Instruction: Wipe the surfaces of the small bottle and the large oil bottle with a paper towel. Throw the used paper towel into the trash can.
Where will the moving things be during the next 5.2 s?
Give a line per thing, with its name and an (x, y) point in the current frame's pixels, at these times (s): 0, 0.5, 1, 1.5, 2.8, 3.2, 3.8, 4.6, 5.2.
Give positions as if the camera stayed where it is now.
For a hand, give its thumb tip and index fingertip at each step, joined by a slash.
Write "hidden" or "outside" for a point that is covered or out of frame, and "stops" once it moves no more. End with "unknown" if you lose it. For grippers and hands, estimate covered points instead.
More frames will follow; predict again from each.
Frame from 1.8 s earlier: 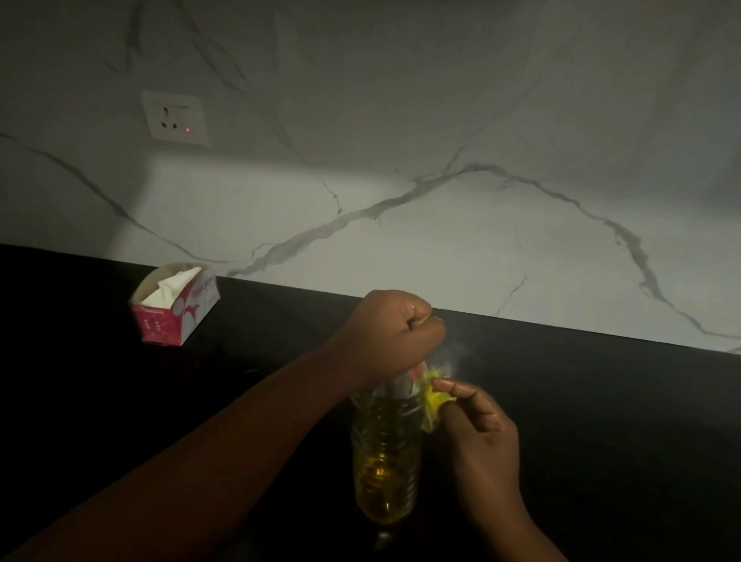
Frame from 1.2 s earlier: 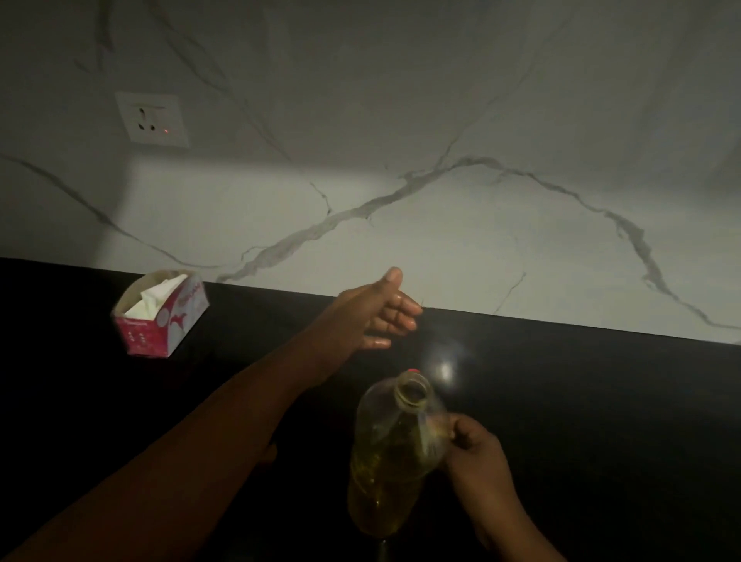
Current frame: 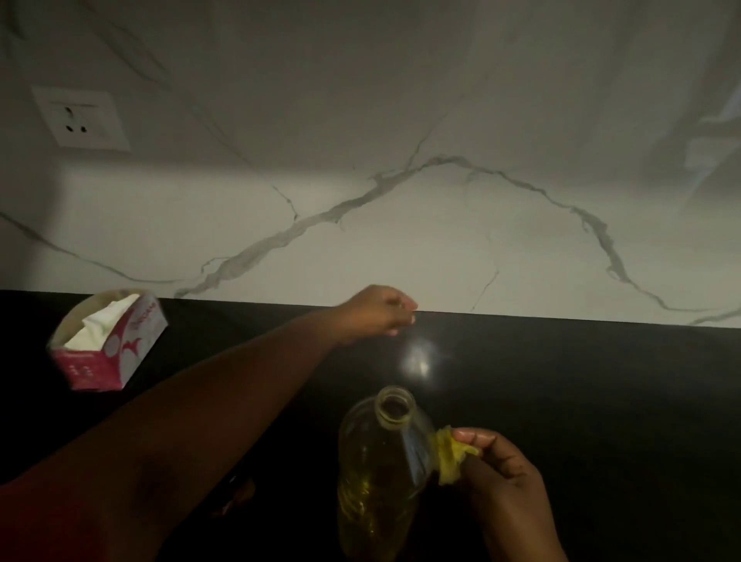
red bottle cap: (412, 316) (383, 402) (402, 407) (388, 415) stops
crumpled yellow-stained paper towel: (452, 453) (448, 439) (450, 457) (442, 488) outside outside outside outside hidden
left hand: (410, 320)/(416, 311) (379, 443)/(385, 372) (417, 429)/(418, 376) (403, 437)/(407, 378) outside outside outside outside outside
right hand: (452, 460)/(445, 444) (450, 444)/(448, 430) (451, 459)/(442, 444) (436, 496)/(438, 482) outside outside outside outside outside

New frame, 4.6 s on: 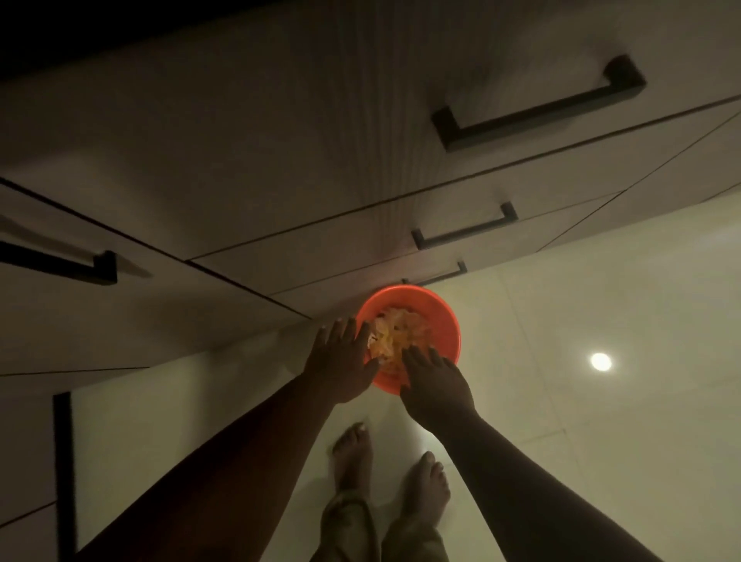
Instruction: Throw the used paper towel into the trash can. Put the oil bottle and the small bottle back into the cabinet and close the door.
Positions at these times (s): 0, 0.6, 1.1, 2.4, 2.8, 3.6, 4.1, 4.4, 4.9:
left hand: (379, 356)/(365, 317) (272, 428)/(248, 377) outside unknown
right hand: (403, 383)/(403, 344) (315, 446)/(311, 376) outside unknown

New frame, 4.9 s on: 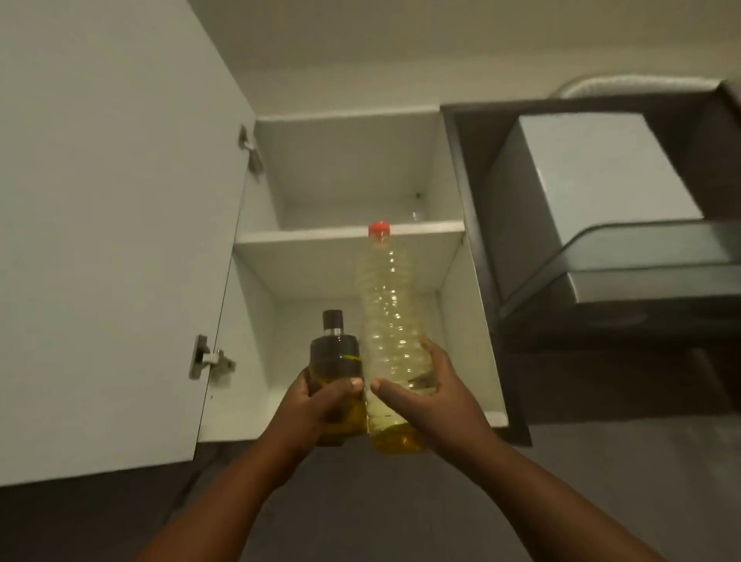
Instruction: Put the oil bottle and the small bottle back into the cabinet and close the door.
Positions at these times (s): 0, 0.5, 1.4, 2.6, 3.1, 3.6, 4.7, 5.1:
red bottle cap: (379, 229) (388, 251) (396, 279) (396, 277) (396, 277) (396, 277) (396, 277) hidden
small dark-capped oil bottle: (336, 378) (347, 358) (337, 382) (332, 384) (332, 384) (332, 384) (332, 384) hidden
cabinet door with WS 14 sign: (110, 255) (110, 255) (110, 255) (110, 255) (110, 255) (110, 255) (9, 49) (232, 134)
left hand: (357, 386)/(349, 369) (365, 362)/(349, 349) (342, 388)/(335, 388) (341, 455)/(303, 394) (258, 443)/(213, 342) outside unknown
right hand: (375, 384)/(415, 332) (372, 368)/(413, 332) (377, 392)/(424, 368) (388, 459)/(420, 399) (303, 494)/(359, 380) outside/(28, 115) unknown

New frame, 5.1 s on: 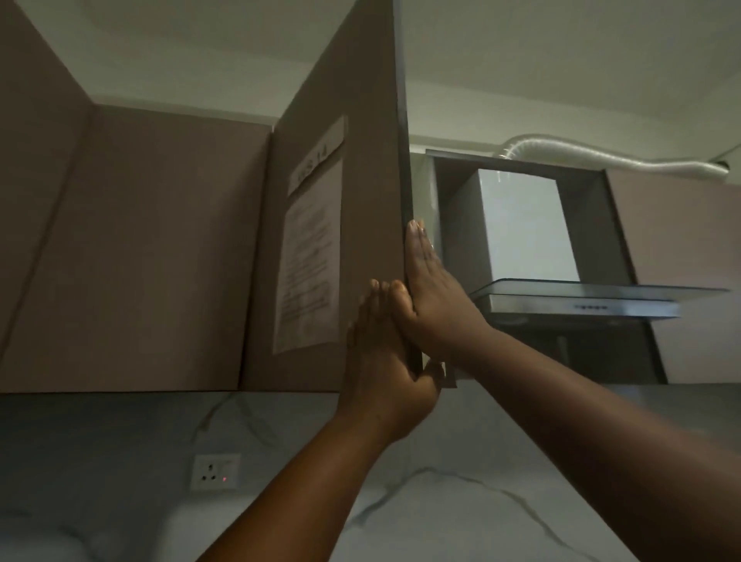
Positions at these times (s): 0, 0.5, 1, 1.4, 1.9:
cabinet door with WS 14 sign: (336, 220) (385, 256) (372, 272) (348, 286) (358, 281)
left hand: (439, 355)/(394, 280) (421, 384)/(401, 337) (352, 336)/(335, 305) (354, 344)/(339, 314) (355, 344)/(338, 313)
right hand: (388, 280)/(411, 221) (436, 361)/(443, 317) (358, 332)/(373, 301) (362, 342)/(375, 315) (360, 342)/(372, 314)

